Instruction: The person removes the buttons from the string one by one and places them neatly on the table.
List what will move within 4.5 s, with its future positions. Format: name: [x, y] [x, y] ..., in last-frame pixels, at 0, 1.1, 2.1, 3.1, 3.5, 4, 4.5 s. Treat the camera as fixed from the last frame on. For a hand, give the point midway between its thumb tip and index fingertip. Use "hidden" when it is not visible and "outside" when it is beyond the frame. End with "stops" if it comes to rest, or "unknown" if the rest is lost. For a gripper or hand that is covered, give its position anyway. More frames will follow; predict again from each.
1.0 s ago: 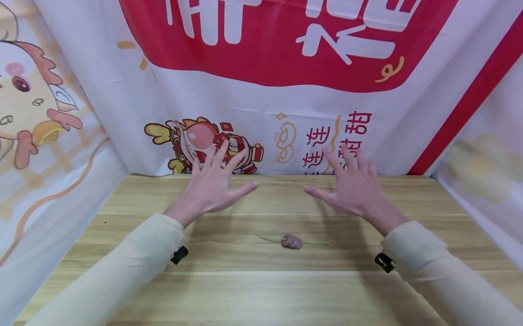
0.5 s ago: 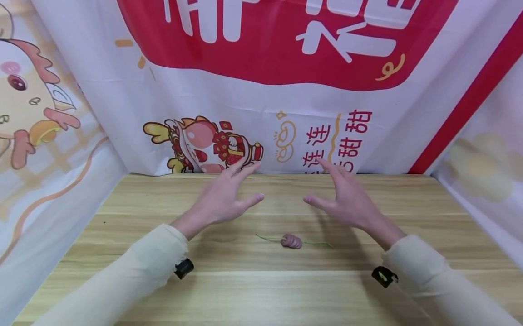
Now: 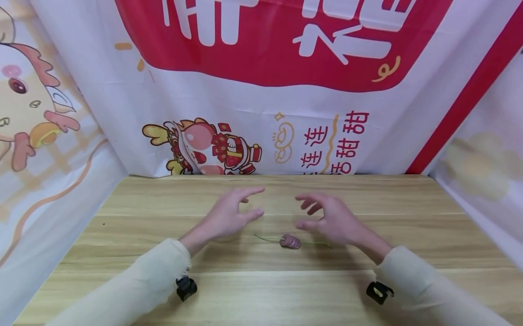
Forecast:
green string with purple buttons: [292, 242] [289, 240] [289, 236] [287, 201] [288, 191] [290, 191] [292, 192]
round purple button: [284, 241] [283, 241] [284, 236] [283, 200] [283, 190] stops
left hand: [261, 198] [268, 229] [254, 202] [258, 173] [262, 173] [274, 185] [274, 191]
right hand: [292, 211] [277, 244] [277, 234] [275, 199] [276, 192] stops

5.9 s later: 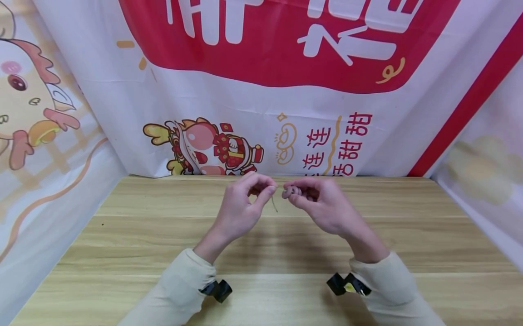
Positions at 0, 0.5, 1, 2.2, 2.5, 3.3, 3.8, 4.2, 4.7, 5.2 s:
left hand: [272, 187] [273, 187] [273, 187] [275, 186] [279, 186] [283, 191] [284, 191] [283, 191] [282, 194] [278, 191]

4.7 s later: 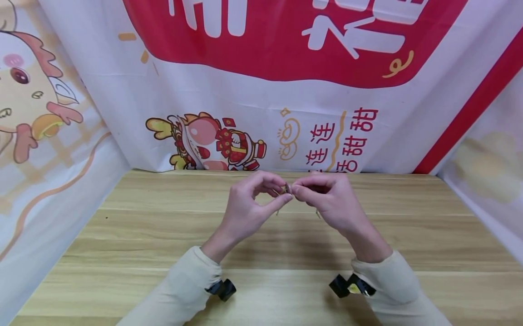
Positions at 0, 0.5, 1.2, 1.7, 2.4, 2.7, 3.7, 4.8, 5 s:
green string with purple buttons: [293, 189] [295, 188] [300, 184] [304, 182] [310, 180] [311, 179] [308, 183] stops
round purple button: [288, 188] [285, 186] [262, 178] [251, 180] [254, 192] [256, 202] [262, 229] [260, 234] [260, 235]
left hand: [284, 190] [280, 188] [260, 180] [250, 181] [252, 192] [253, 202] [261, 230] [264, 226] [277, 205]
right hand: [288, 188] [291, 187] [296, 183] [301, 181] [307, 179] [308, 178] [306, 182] [303, 184] [302, 185]

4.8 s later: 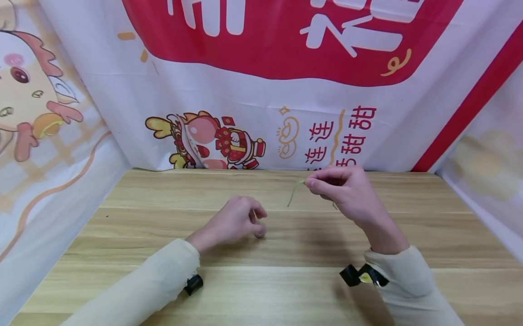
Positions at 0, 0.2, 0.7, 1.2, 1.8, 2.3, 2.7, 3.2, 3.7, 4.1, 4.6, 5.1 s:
left hand: [264, 223] [276, 202] [293, 188] [287, 182] [281, 178] stops
right hand: [302, 182] [301, 182] [300, 183] [296, 185] [294, 188] [294, 189] [294, 187] [295, 184] [294, 186] [294, 185] [297, 182] [294, 188]

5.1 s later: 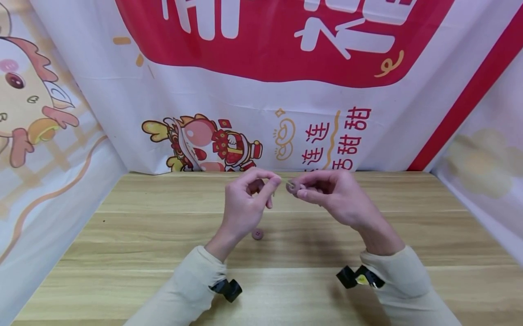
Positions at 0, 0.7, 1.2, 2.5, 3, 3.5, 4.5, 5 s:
green string with purple buttons: [299, 188] [298, 196] [304, 190] [302, 192] [302, 192] [302, 193] [318, 183] [317, 181]
round purple button: [292, 187] [291, 192] [297, 186] [294, 187] [294, 187] [293, 185] [283, 177] [277, 171]
left hand: [276, 179] [276, 179] [278, 179] [292, 187] [290, 186] [288, 186] [278, 177] [273, 172]
right hand: [291, 189] [288, 192] [293, 184] [292, 187] [291, 188] [292, 188] [308, 178] [308, 177]

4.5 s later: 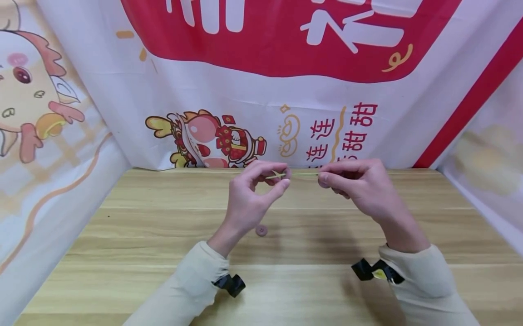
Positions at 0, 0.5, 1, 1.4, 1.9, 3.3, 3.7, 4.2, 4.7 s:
green string with purple buttons: [324, 180] [323, 179] [330, 176] [335, 174] [341, 172] [342, 175] [339, 177] [336, 177] [332, 178]
round purple button: [288, 174] [282, 168] [277, 166] [267, 168] [274, 192] [273, 230] [271, 231] stops
left hand: [283, 174] [278, 169] [273, 167] [264, 169] [272, 194] [273, 231] [271, 233] [266, 233] [283, 210]
right hand: [313, 175] [314, 174] [322, 169] [326, 168] [332, 165] [333, 169] [330, 170] [326, 171] [322, 173]

